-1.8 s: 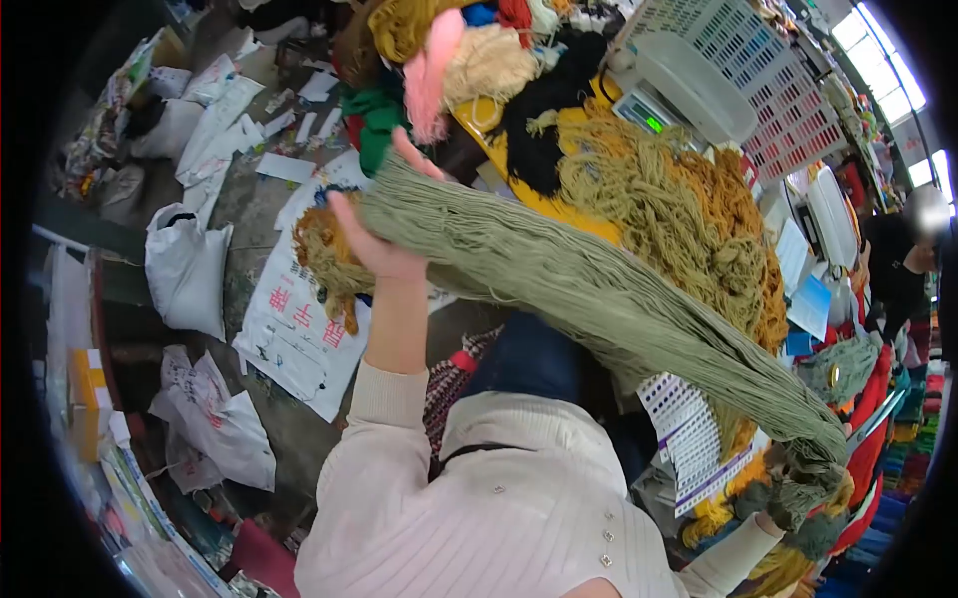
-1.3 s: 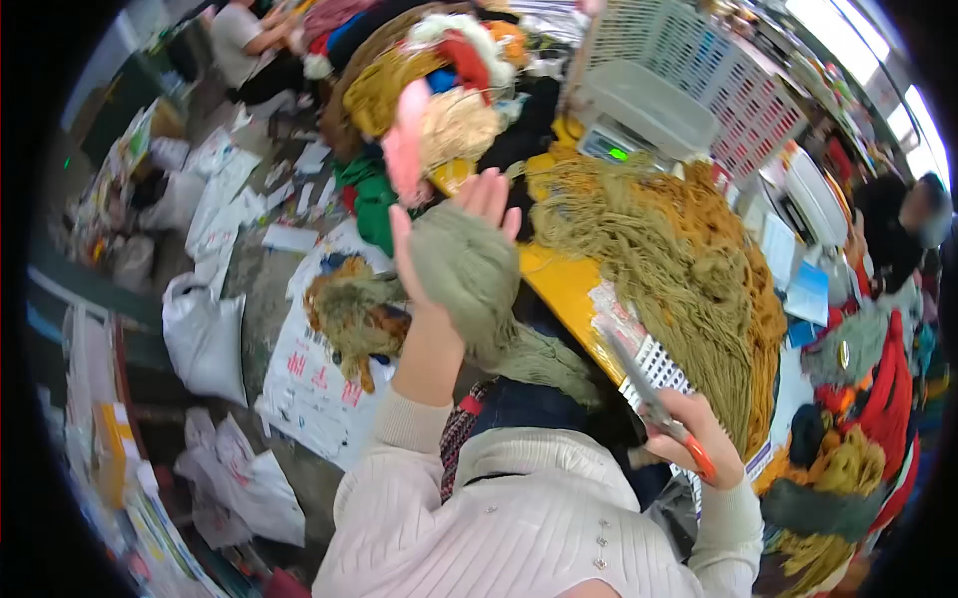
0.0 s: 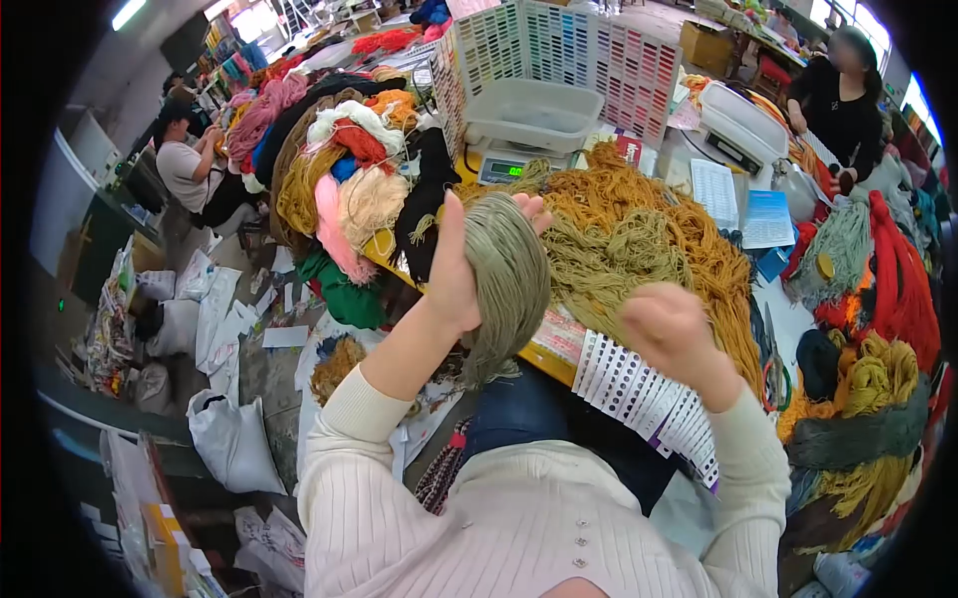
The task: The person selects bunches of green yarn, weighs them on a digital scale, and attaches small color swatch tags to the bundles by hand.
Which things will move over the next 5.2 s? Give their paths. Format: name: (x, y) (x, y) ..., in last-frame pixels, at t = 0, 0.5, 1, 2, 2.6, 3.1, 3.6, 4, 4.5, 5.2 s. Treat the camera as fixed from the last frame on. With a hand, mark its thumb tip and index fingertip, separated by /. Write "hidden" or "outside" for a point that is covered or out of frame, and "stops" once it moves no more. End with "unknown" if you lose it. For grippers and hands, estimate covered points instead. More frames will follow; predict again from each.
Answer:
large sage green yarn skein: (504, 277) (410, 284) (342, 251) (402, 378) (386, 350) (402, 329) (352, 271) (381, 285) (378, 273) (317, 231)
left hand: (439, 194)/(526, 196) (347, 191)/(395, 176) (367, 225)/(386, 147) (433, 43)/(484, 82) (350, 40)/(417, 58) (262, 34)/(297, 48) (225, 30)/(245, 36) (210, 83)/(234, 87) (218, 94)/(226, 95) (213, 155)/(249, 136)
right hand: (632, 321)/(629, 315) (476, 432)/(490, 423) (374, 304)/(384, 229) (451, 379)/(448, 362) (423, 261)/(435, 257) (449, 428)/(456, 424) (469, 416)/(472, 411) (649, 417)/(643, 417) (567, 373)/(572, 368) (439, 408)/(436, 406)

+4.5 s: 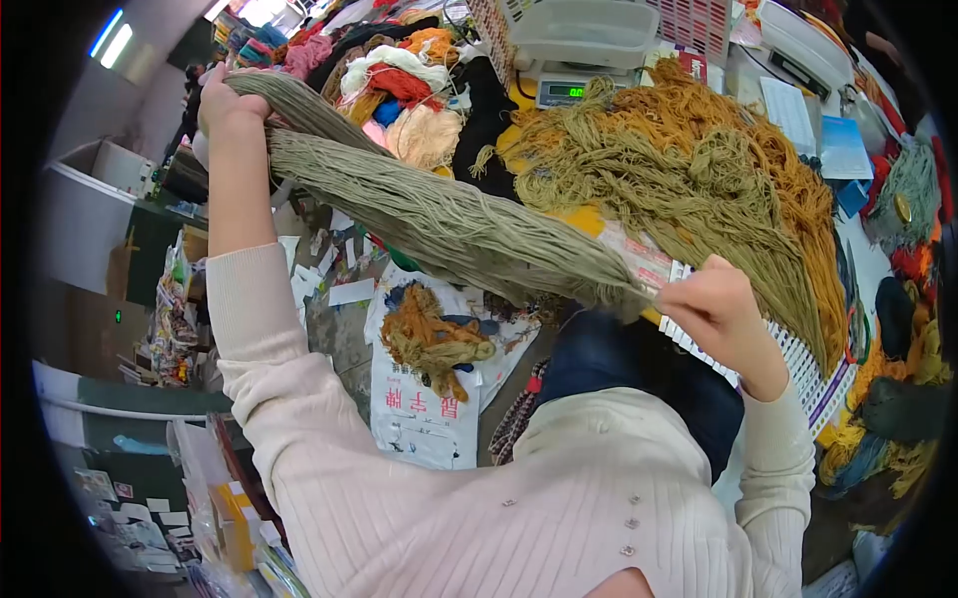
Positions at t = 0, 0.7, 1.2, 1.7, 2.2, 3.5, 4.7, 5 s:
large sage green yarn skein: (434, 209) (362, 177) (296, 169) (425, 223) (379, 267) (555, 292) (537, 236) (546, 230)
left hand: (223, 66)/(233, 64) (229, 125)/(267, 96) (136, 62)/(143, 57) (180, 136)/(183, 129) (192, 195)/(202, 193) (538, 259)/(547, 257) (562, 236)/(568, 242) (582, 231)/(589, 235)
right hand: (668, 316)/(674, 310) (519, 363)/(515, 360) (467, 288)/(458, 278) (627, 291)/(618, 271) (654, 345)/(667, 339) unknown

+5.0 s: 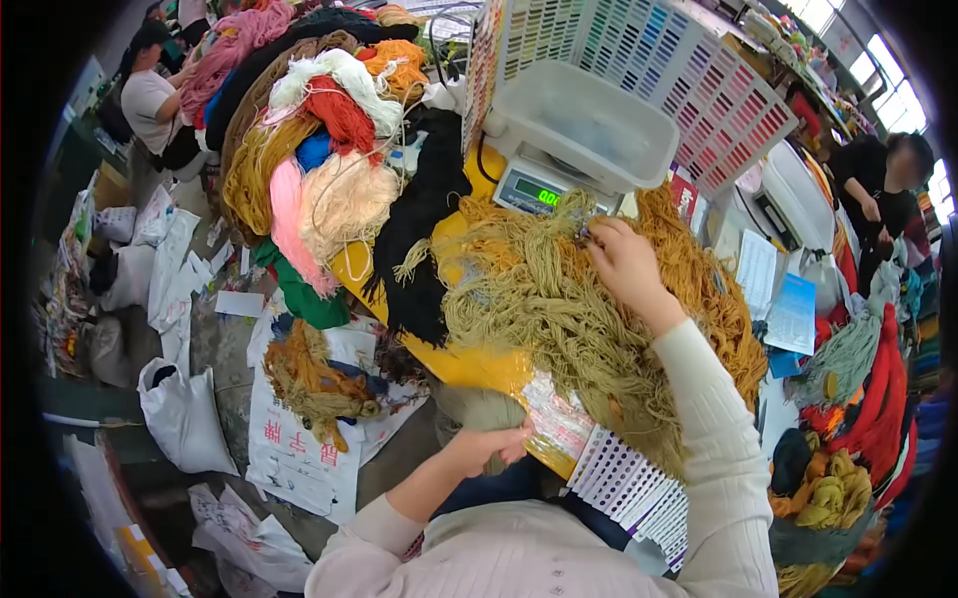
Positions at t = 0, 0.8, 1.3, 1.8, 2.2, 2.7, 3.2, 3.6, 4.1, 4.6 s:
large sage green yarn skein: (482, 413) (466, 385) (490, 417) (490, 423) (433, 426) (338, 435) (344, 440) (345, 463) (398, 405) (453, 406)
small bunch of sage green yarn: hidden hidden hidden hidden (529, 412) (625, 299) (612, 144) (614, 121) (599, 136) (599, 136)
left hand: (524, 428)/(529, 430) (488, 367)/(518, 352) (526, 419)/(549, 396) (522, 416)/(549, 401) (421, 409)/(426, 427) (259, 456)/(259, 463) (260, 485)/(264, 491) (292, 451)/(295, 463) (412, 412)/(424, 418) (468, 392)/(505, 375)
right hand: (597, 251)/(598, 232) (556, 340)/(555, 335) (550, 416)/(539, 410) (558, 421)/(547, 417) (557, 425)/(548, 428) (811, 172)/(807, 172) unknown

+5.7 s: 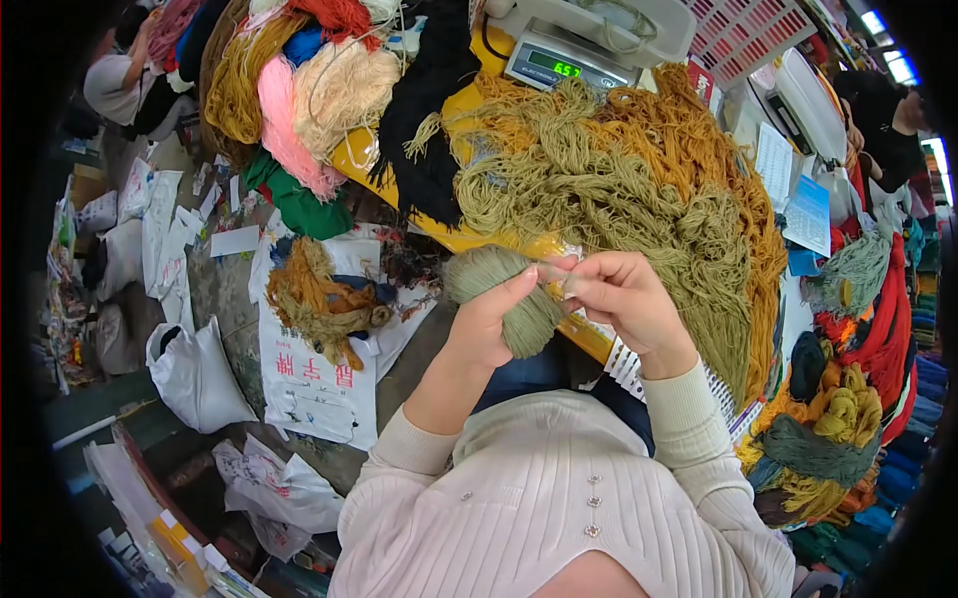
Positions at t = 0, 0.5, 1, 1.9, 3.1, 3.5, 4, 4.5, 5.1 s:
large sage green yarn skein: (501, 292) (502, 288) (405, 301) (447, 399) (404, 348) (386, 337) (470, 331) (497, 321) (490, 314)
small bunch of sage green yarn: (617, 24) (617, 24) (617, 24) (617, 24) (608, 15) (467, 223) hidden hidden hidden
left hand: (526, 269)/(563, 265) (537, 269)/(567, 250) (320, 309)/(316, 323) (450, 366)/(451, 372) (394, 385)/(411, 396) (381, 355)/(396, 369) (459, 296)/(506, 288) (532, 312)/(560, 281) (521, 296)/(541, 292)
right hand: (581, 279)/(568, 276) (573, 270)/(559, 262) (799, 157)/(802, 166) unknown

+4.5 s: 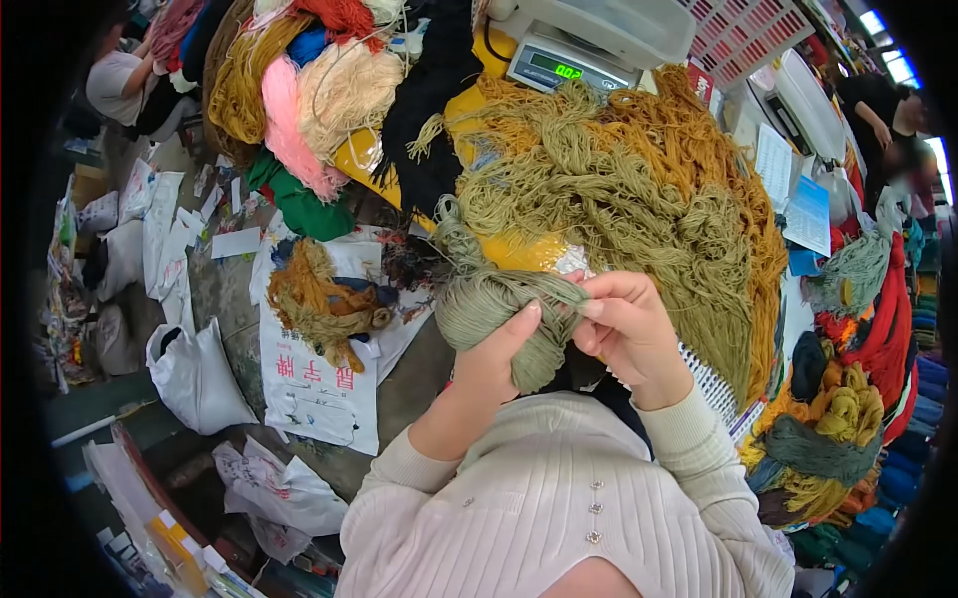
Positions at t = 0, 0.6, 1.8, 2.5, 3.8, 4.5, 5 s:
large sage green yarn skein: (501, 317) (494, 311) (331, 386) (400, 308) (490, 268) (507, 269) (466, 280)
small bunch of sage green yarn: hidden (553, 279) outside (613, 2) stops
left hand: (536, 308)/(564, 278) (525, 292)/(546, 288) (293, 392)/(295, 393) (373, 337)/(386, 334) (518, 249)/(540, 238) (550, 256)/(572, 247) (471, 256)/(486, 269)

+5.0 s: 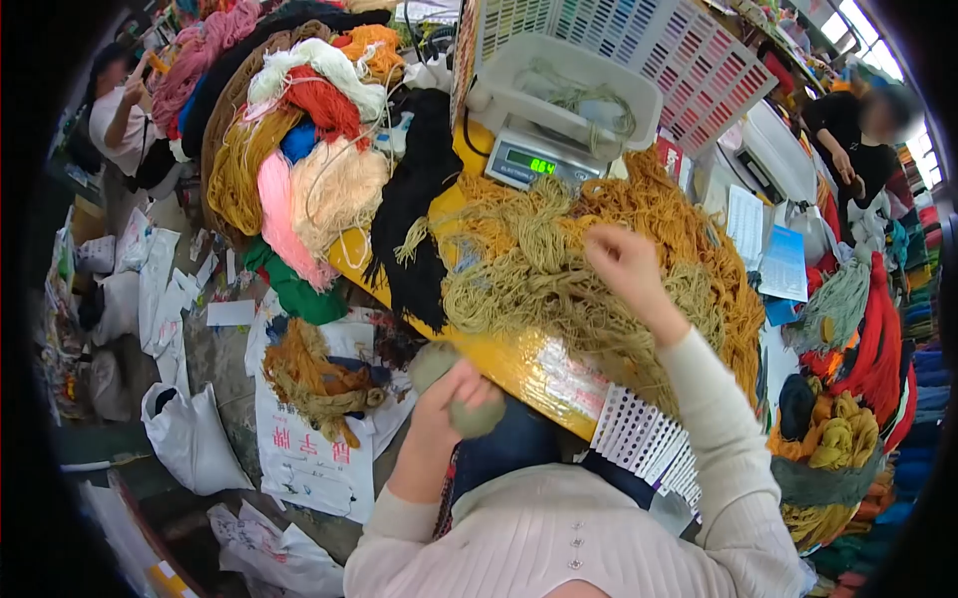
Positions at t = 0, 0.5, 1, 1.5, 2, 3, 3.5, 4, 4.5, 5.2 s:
large sage green yarn skein: (454, 389) (407, 417) (460, 443) (504, 424) (489, 414) (492, 412) (434, 432) (324, 433) (290, 513) (387, 415)
small bunch of sage green yarn: (576, 99) (453, 294) (486, 419) hidden hidden hidden hidden hidden hidden hidden
small bunch of sage green yarn: hidden hidden hidden hidden hidden hidden (507, 404) (579, 281) (644, 124) (600, 77)
left hand: (457, 367)/(470, 378) (360, 394)/(374, 416) (429, 405)/(442, 428) (487, 400)/(541, 364) (522, 391)/(539, 363) (523, 391)/(539, 367) (410, 397)/(417, 406) (242, 460)/(251, 469) (274, 482)/(279, 488) (333, 442)/(338, 441)
right hand: (590, 253)/(587, 239) (504, 444)/(509, 440) (520, 408)/(516, 394) (547, 404)/(533, 400) (553, 397)/(540, 394) (551, 391)/(539, 395) (554, 385)/(543, 394) (794, 157)/(790, 157) outside (653, 3)/(653, 13)

